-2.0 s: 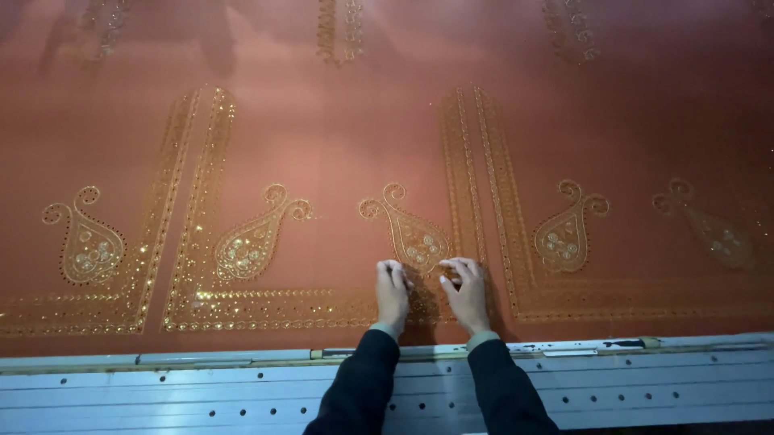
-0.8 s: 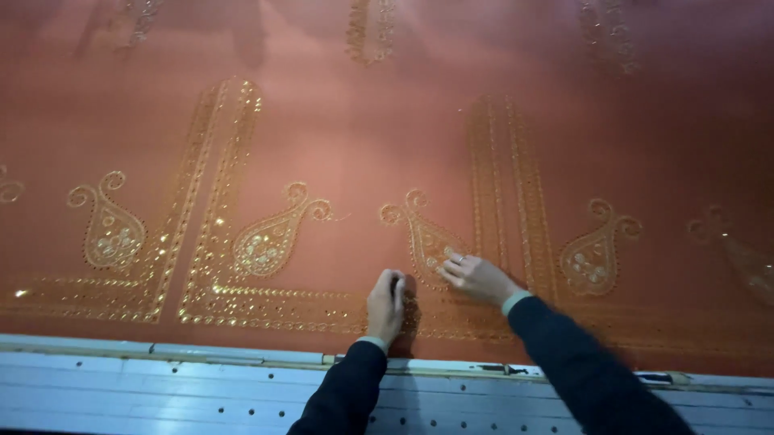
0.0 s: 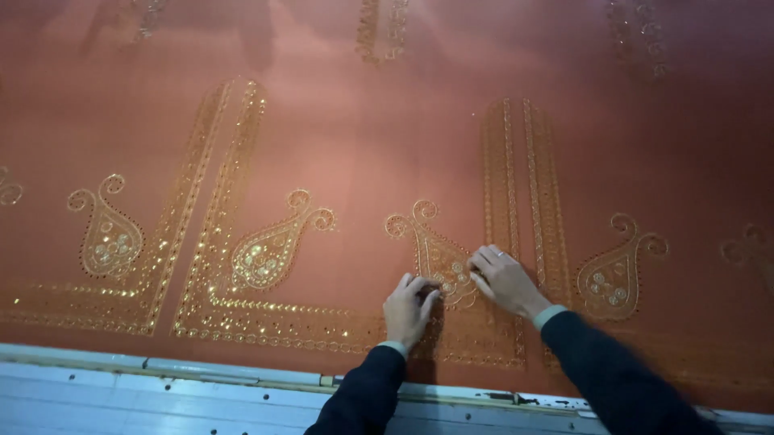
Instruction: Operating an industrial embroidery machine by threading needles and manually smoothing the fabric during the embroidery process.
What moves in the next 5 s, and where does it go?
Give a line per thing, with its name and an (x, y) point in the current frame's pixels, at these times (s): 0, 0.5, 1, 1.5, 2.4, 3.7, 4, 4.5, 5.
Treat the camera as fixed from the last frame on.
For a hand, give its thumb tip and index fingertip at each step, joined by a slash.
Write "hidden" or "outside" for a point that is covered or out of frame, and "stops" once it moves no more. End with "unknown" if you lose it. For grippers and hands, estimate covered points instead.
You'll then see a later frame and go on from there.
small wad of loose gold thread: hidden hidden hidden hidden hidden hidden (446, 290) (454, 277) (463, 281)
left hand: (439, 293)/(434, 287) (438, 284)/(432, 282) (442, 288)/(442, 291) (450, 290)/(442, 298) (421, 286)/(425, 296) (441, 283)/(436, 283) (436, 282)/(436, 281) (442, 276)/(447, 272) (393, 287)/(391, 285)
right hand: (468, 277)/(468, 270) (467, 277)/(469, 265) (469, 270)/(472, 261) (470, 267)/(471, 261) (458, 302)/(458, 283) (462, 293)/(467, 287) (455, 298)/(458, 292) (463, 297)/(464, 283) (459, 288)/(462, 288)

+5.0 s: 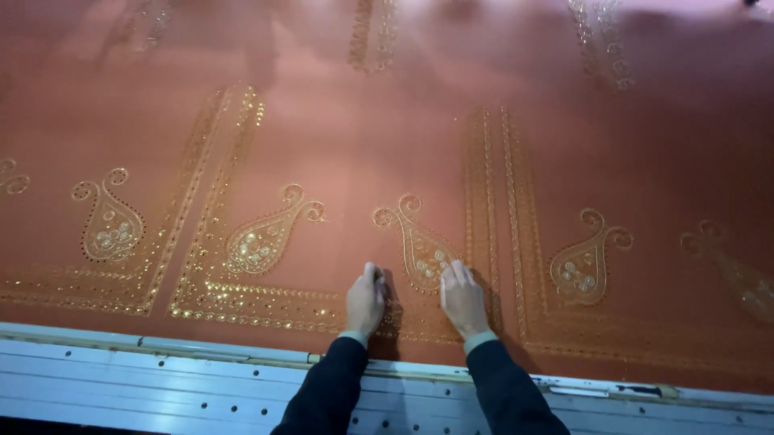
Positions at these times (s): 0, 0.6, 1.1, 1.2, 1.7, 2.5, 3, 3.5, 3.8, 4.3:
small wad of loose gold thread: (447, 275) (457, 280) (489, 286) (487, 285) (477, 290) (461, 298) (367, 273) (362, 287) (361, 289) (322, 278)
left hand: (381, 280)/(378, 279) (383, 275)/(382, 275) (390, 227)/(387, 226) (387, 217)/(386, 219) (341, 244)/(339, 232) (322, 229)/(325, 217) (324, 225)/(333, 221) (318, 218)/(323, 216) (329, 205)/(331, 195) (248, 261)/(246, 258)
right hand: (443, 281)/(446, 281) (459, 281)/(463, 285) (478, 280)/(483, 292) (472, 284)/(477, 284) (458, 288)/(456, 290) (459, 303)/(457, 305) (364, 273)/(363, 275) (356, 283)/(355, 285) (356, 286)/(353, 286) (311, 277)/(314, 276)

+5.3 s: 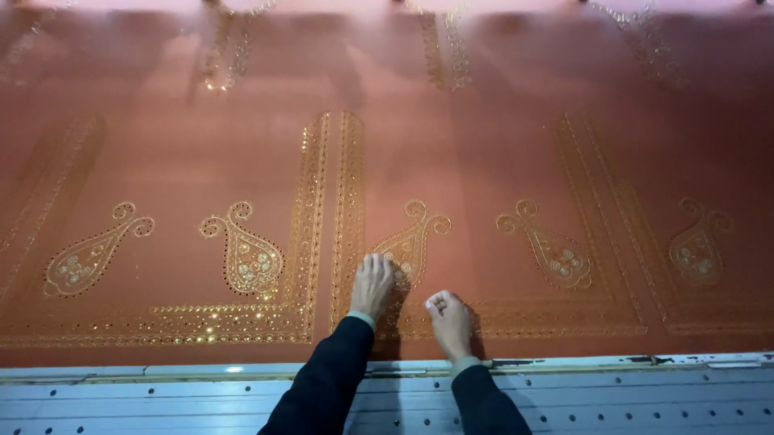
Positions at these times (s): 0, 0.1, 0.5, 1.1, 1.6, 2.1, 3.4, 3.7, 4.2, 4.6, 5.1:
small wad of loose gold thread: (439, 307) (441, 303) (440, 307) (440, 302) (439, 306) (439, 301) (440, 277) (441, 280) (437, 280) (437, 279) (440, 284)
left hand: (384, 274)/(383, 271) (389, 276)/(381, 267) (385, 269)/(386, 264) (380, 280)/(384, 269) (378, 277)/(385, 270) (374, 281)/(367, 277) (386, 270)/(391, 273) (400, 261)/(398, 263) (405, 259)/(399, 259) (405, 261)/(398, 260) (398, 257)/(397, 255)
right hand: (430, 304)/(433, 304) (429, 305)/(432, 305) (432, 304)/(433, 310) (433, 303)/(433, 308) (434, 304)/(434, 309) (432, 302)/(434, 302) (434, 279)/(436, 279) stops

